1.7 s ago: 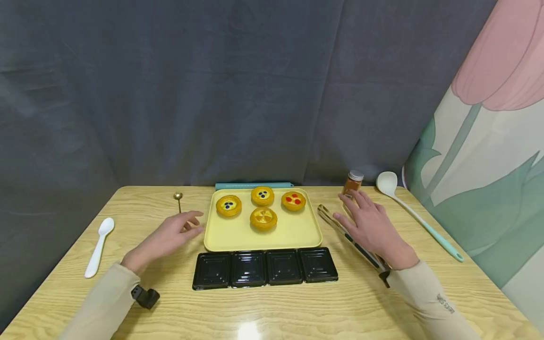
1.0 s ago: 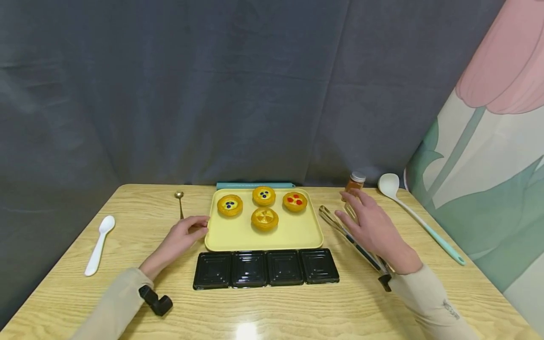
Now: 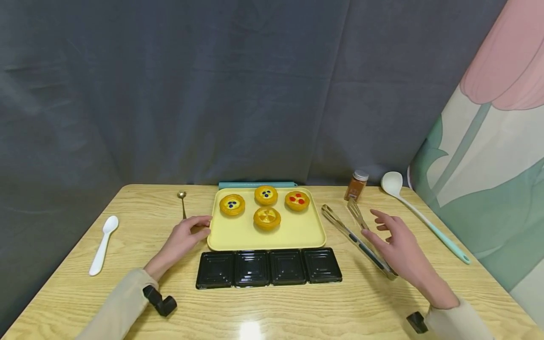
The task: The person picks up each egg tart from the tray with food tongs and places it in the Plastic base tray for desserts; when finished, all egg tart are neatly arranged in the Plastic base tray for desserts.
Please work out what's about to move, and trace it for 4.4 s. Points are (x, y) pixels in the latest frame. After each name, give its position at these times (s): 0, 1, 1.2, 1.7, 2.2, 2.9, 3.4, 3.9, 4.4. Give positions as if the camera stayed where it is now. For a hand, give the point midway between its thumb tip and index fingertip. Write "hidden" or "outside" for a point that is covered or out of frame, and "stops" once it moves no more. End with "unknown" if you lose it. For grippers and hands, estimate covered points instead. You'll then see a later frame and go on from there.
metal food tongs: (360, 237) (360, 237) (360, 237) (360, 237) (360, 235) (357, 230) (345, 227) (327, 219) (318, 213)
right hand: (372, 220) (378, 242) (375, 241) (371, 240) (373, 240) (375, 238) (365, 237) (349, 228) (340, 223)

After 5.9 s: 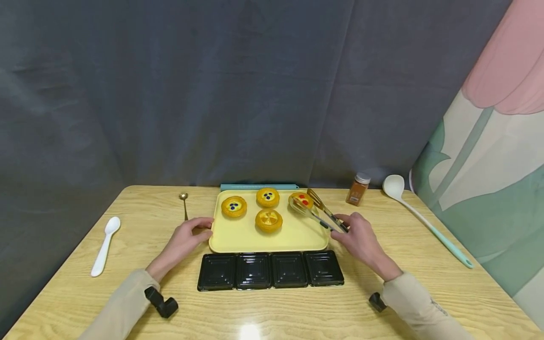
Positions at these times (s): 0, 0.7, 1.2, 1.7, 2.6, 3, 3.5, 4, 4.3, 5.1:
metal food tongs: (321, 214) (332, 222) (342, 236) (353, 254) (361, 279) (360, 281) (361, 282) (360, 269) (350, 259) (312, 234)
egg tart with red fruit: (301, 202) (306, 208) (314, 217) (320, 233) (324, 257) stops
right hand: (341, 224) (352, 234) (364, 247) (375, 268) (385, 296) (385, 297) (386, 297) (384, 284) (374, 273) (336, 245)

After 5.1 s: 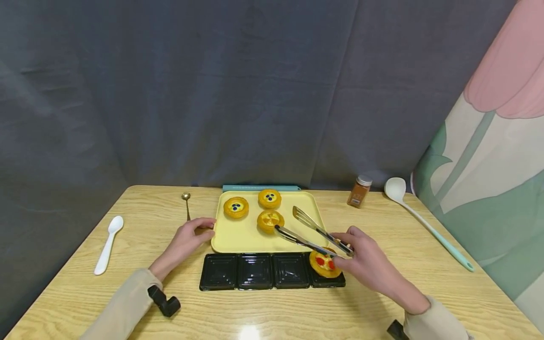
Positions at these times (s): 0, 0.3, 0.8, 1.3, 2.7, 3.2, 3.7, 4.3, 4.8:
metal food tongs: (314, 235) (306, 233) (297, 228) (294, 227) (304, 234) (318, 249) (324, 264) (325, 273) (325, 276)
egg tart with yellow fruit: (270, 222) (270, 222) (270, 222) (271, 222) (277, 225) (286, 235) (289, 249) (290, 259) (290, 261)
right hand: (338, 247) (330, 243) (321, 238) (317, 237) (328, 243) (343, 258) (350, 273) (353, 285) (352, 287)

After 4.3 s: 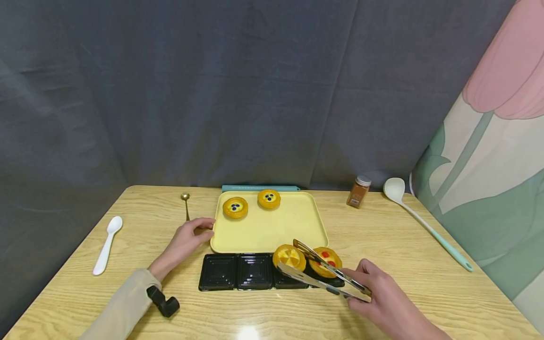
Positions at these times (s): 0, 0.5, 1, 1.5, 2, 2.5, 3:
metal food tongs: (324, 274) (324, 277) (325, 274) (325, 250) (311, 230) (304, 216) (298, 210)
right hand: (351, 286) (350, 288) (353, 285) (351, 260) (335, 242) (326, 227) (320, 219)

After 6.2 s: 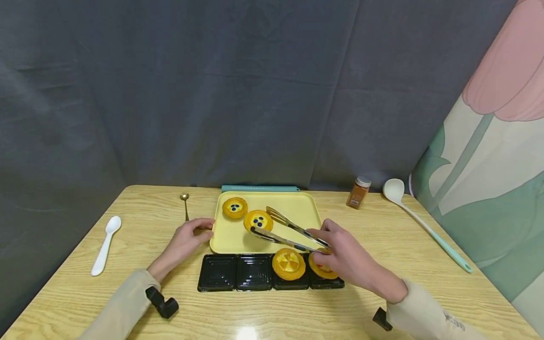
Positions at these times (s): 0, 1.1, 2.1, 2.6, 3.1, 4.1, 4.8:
metal food tongs: hidden (290, 267) (294, 269) (290, 258) (281, 240) (267, 218) (258, 211)

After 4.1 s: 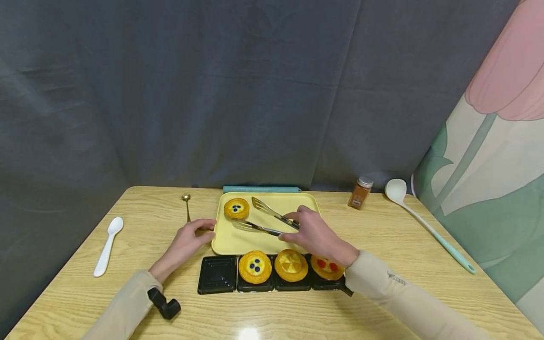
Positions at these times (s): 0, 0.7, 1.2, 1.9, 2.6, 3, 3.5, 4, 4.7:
metal food tongs: (269, 219) (259, 212) (257, 212) (260, 212) (263, 226) (258, 247) (251, 266) (251, 269) (301, 234)
egg tart with blueberries: (236, 210) (236, 210) (236, 209) (238, 210) (233, 221) (224, 243) (216, 265) stops
right hand: (288, 228) (276, 220) (275, 219) (278, 219) (284, 232) (282, 252) (274, 269) (274, 271) (323, 247)

